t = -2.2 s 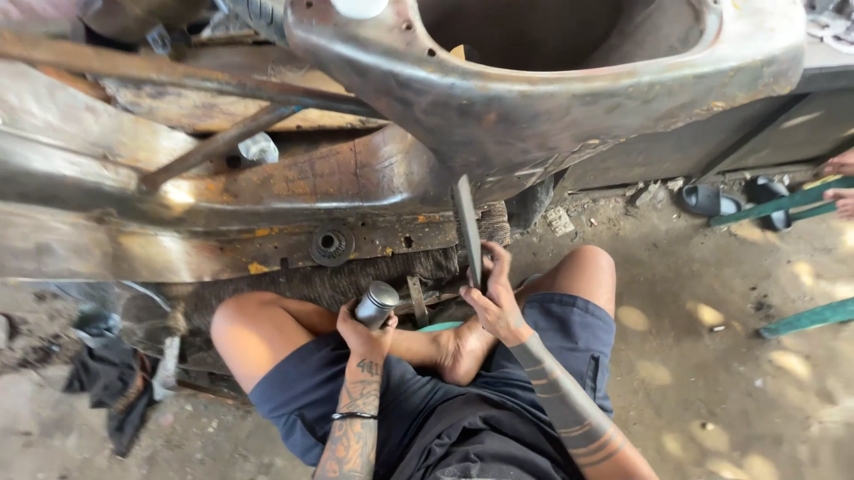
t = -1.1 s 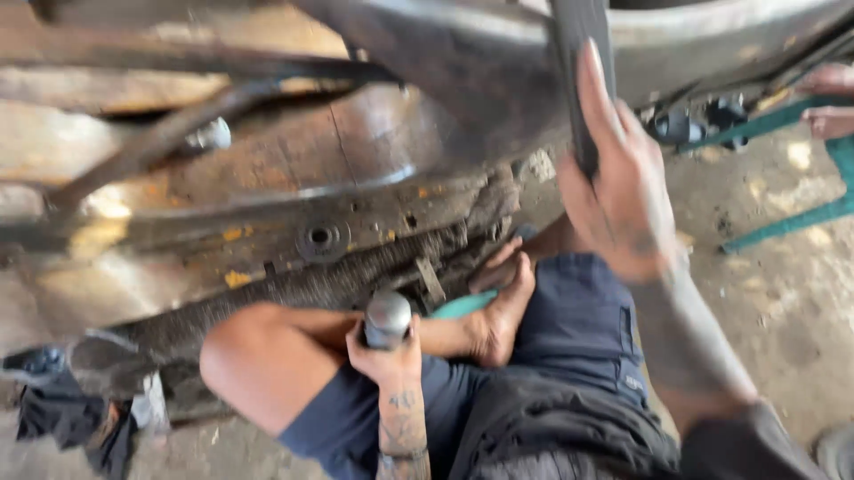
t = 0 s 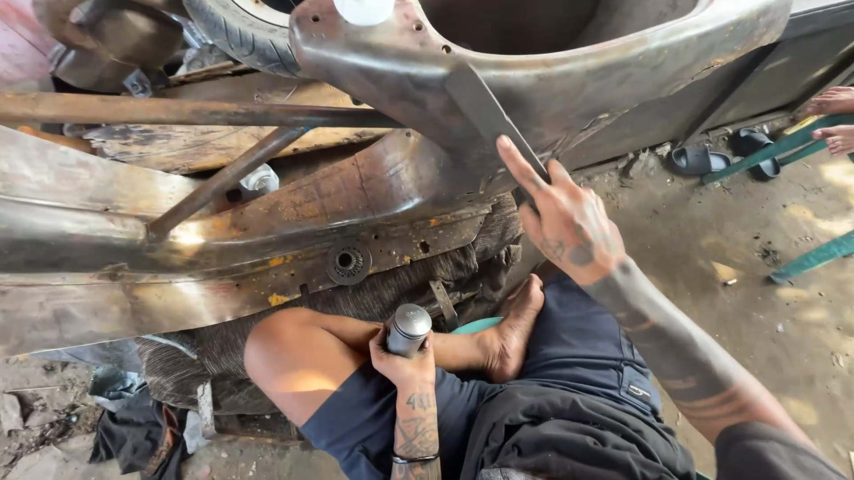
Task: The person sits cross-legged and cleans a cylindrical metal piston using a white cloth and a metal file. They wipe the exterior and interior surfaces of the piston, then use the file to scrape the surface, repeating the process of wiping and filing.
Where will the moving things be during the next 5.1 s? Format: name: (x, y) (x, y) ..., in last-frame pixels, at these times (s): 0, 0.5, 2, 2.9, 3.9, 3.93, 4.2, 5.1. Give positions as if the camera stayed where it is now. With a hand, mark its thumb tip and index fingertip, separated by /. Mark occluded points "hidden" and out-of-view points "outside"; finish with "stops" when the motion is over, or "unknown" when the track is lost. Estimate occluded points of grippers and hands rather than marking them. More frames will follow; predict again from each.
cylindrical metal piston: (408, 329) (412, 334) (442, 325) (450, 331) (478, 318) (491, 314) (590, 319) (698, 343)
flat metal file: (496, 127) (508, 109) (486, 353) (485, 334) (514, 325) (526, 321) (653, 324) (760, 385)
left hand: (382, 329)/(388, 335) (386, 332)/(392, 325) (418, 309)/(430, 311) (431, 310)/(441, 312) (466, 300)/(477, 300) (479, 297)/(489, 297) (585, 294)/(596, 297) (690, 304)/(712, 320)
right hand: (532, 211)/(499, 137) (522, 195)/(511, 114) (502, 357)/(480, 318) (505, 341)/(504, 318) (544, 328)/(539, 307) (557, 327)/(553, 310) (691, 334)/(696, 313) (795, 398)/(803, 367)

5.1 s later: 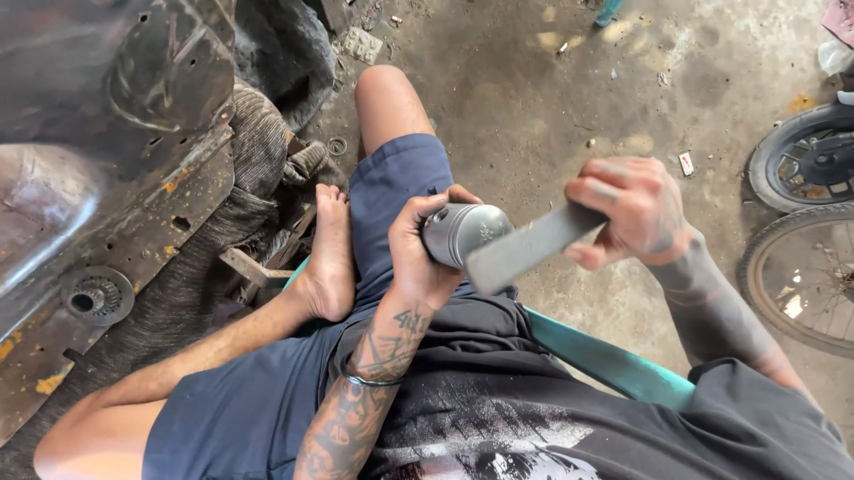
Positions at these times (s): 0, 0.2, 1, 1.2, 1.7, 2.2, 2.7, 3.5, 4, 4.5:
cylindrical metal piston: (464, 235) (459, 233) (465, 238) (471, 236) (474, 234) (487, 223) (493, 221) (487, 233) (491, 238) (478, 236)
flat metal file: (536, 243) (539, 220) (540, 231) (556, 202) (548, 210) (546, 234) (562, 221) (560, 214) (555, 203) (536, 230)
left hand: (443, 194)/(473, 199) (440, 194)/(471, 202) (444, 190)/(477, 202) (447, 189)/(477, 202) (449, 188)/(481, 199) (467, 182)/(500, 191) (469, 180)/(503, 186) (465, 190)/(493, 197) (464, 195)/(491, 202) (452, 196)/(479, 204)
right hand: (562, 248)/(572, 198) (568, 245)/(571, 196) (566, 244)/(573, 197) (582, 234)/(584, 192) (575, 224)/(580, 185) (575, 238)/(573, 192) (586, 237)/(586, 193) (585, 236)/(585, 195) (584, 224)/(582, 192) (568, 232)/(563, 205)

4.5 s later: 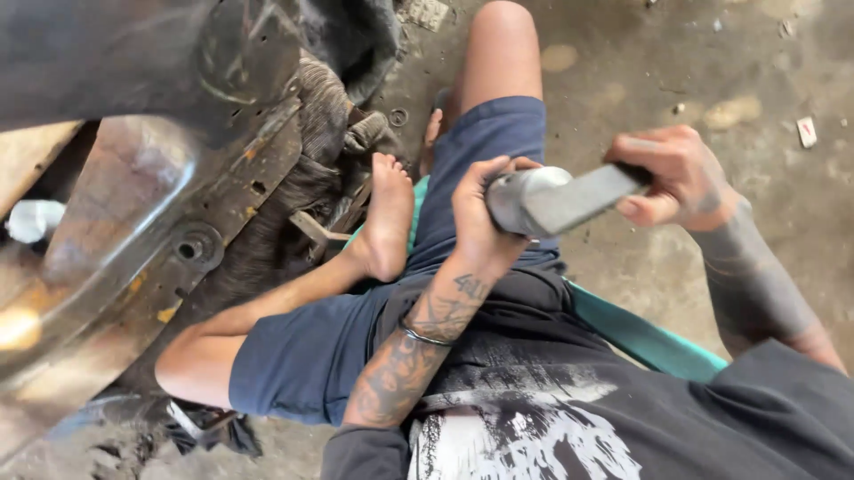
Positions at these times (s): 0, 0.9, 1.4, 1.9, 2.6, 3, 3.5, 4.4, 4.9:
cylindrical metal piston: (523, 200) (495, 189) (470, 183) (410, 172) (335, 186) (305, 217) (252, 231) (271, 206) (268, 310)
flat metal file: (587, 196) (541, 210) (508, 208) (447, 178) (354, 179) (315, 207) (290, 187) (300, 145) (485, 13)
left hand: (499, 158)/(526, 167) (469, 156)/(498, 163) (442, 145)/(470, 152) (389, 135)/(415, 143) (320, 155)/(343, 166) (286, 188)/(309, 192) (220, 209)/(225, 210) (237, 198)/(255, 176) (241, 319)/(254, 278)
right hand: (621, 198)/(621, 171) (581, 210)/(584, 169) (542, 202)/(548, 163) (478, 177)/(492, 139) (379, 186)/(390, 153) (334, 212)/(349, 179) (297, 210)/(325, 172) (313, 157)/(332, 138) (491, 21)/(467, 70)

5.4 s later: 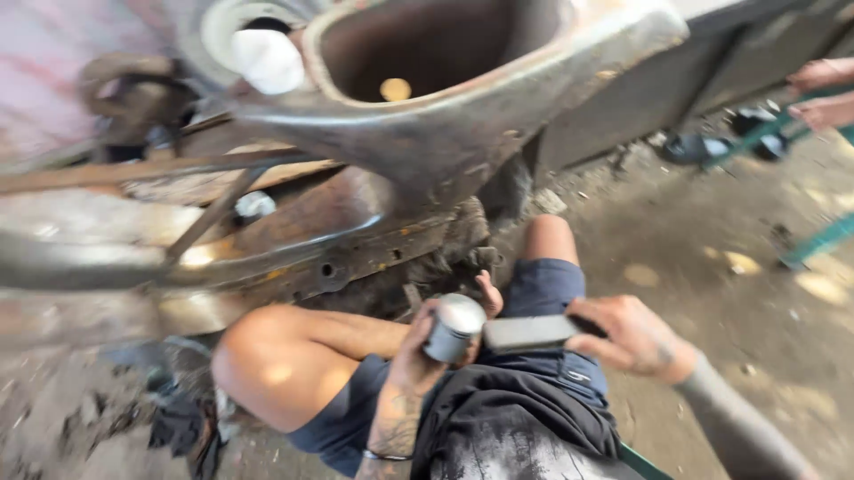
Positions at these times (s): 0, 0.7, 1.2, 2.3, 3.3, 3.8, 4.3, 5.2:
cylindrical metal piston: (452, 328) (455, 353) (424, 372) (331, 380) (334, 384) (341, 391) (331, 379) (396, 356)
flat metal file: (540, 332) (565, 326) (469, 362) (302, 225) (298, 212) (302, 221) (303, 218) (465, 281)
left hand: (421, 314)/(443, 291) (434, 335)/(451, 339) (393, 353)/(413, 353) (303, 386)/(326, 370) (307, 387)/(329, 372) (314, 394)/(335, 378) (302, 381)/(316, 370) (363, 339)/(374, 334)
right hand: (578, 335)/(581, 323) (584, 343)/(577, 331) (482, 362)/(485, 358) (327, 238)/(318, 224) (327, 232)/(314, 217) (324, 240)/(312, 224) (328, 232)/(319, 219) (495, 289)/(480, 263)

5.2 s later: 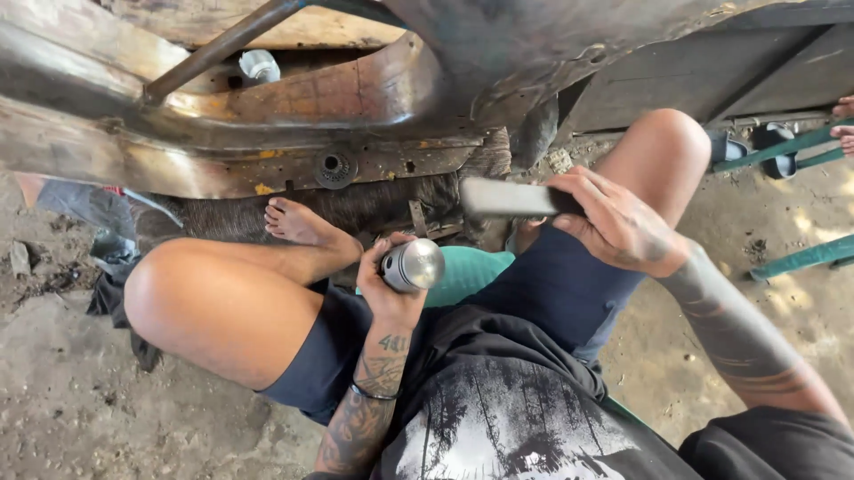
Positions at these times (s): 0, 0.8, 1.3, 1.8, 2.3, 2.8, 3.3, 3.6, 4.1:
cylindrical metal piston: (412, 265) (394, 149) (425, 160) (415, 146) (419, 163) (405, 168) (398, 163) (399, 164) (409, 167)
flat metal file: (520, 200) (495, 41) (451, 109) (470, 102) (466, 97) (451, 117) (450, 139) (454, 143) (456, 94)
left hand: (381, 240)/(394, 238) (350, 140)/(374, 122) (375, 146)/(383, 132) (382, 134)/(401, 124) (379, 143)/(393, 132) (369, 152)/(385, 139) (367, 150)/(383, 137) (370, 152)/(383, 140) (371, 151)/(382, 145)
right hand: (554, 215)/(542, 184) (530, 7)/(523, 35) (416, 91)/(470, 81) (427, 90)/(480, 78) (431, 82)/(461, 74) (417, 103)/(447, 92) (412, 107)/(416, 73) (415, 122)/(412, 83) (427, 76)/(423, 11)

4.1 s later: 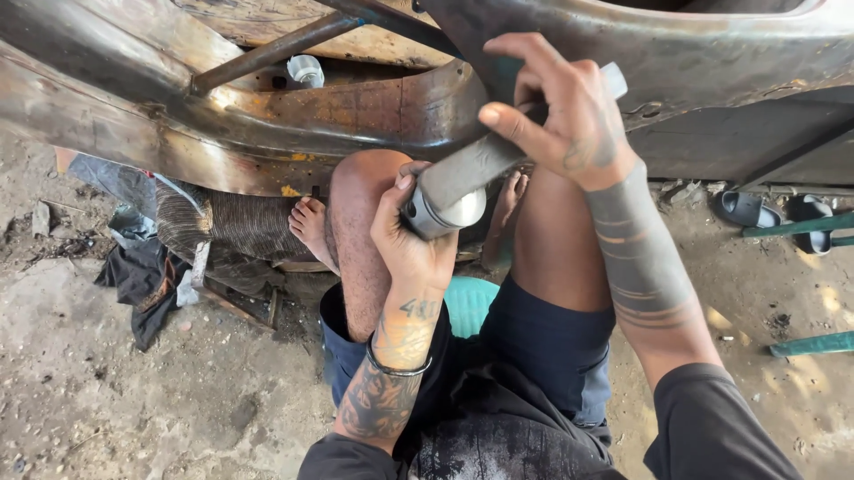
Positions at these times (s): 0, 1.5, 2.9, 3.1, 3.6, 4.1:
flat metal file: (504, 141) (509, 141) (506, 170) (507, 177) (520, 139) (508, 187)
left hand: (406, 182)/(417, 178) (402, 179)/(418, 176) (391, 178)/(417, 175) (392, 178)/(416, 171) (393, 176)/(416, 170) (401, 178)/(435, 169)
right hand: (479, 121)/(483, 54) (474, 132)/(479, 97) (473, 162)/(471, 110) (478, 161)/(478, 106) (490, 123)/(495, 84) (480, 164)/(482, 133)

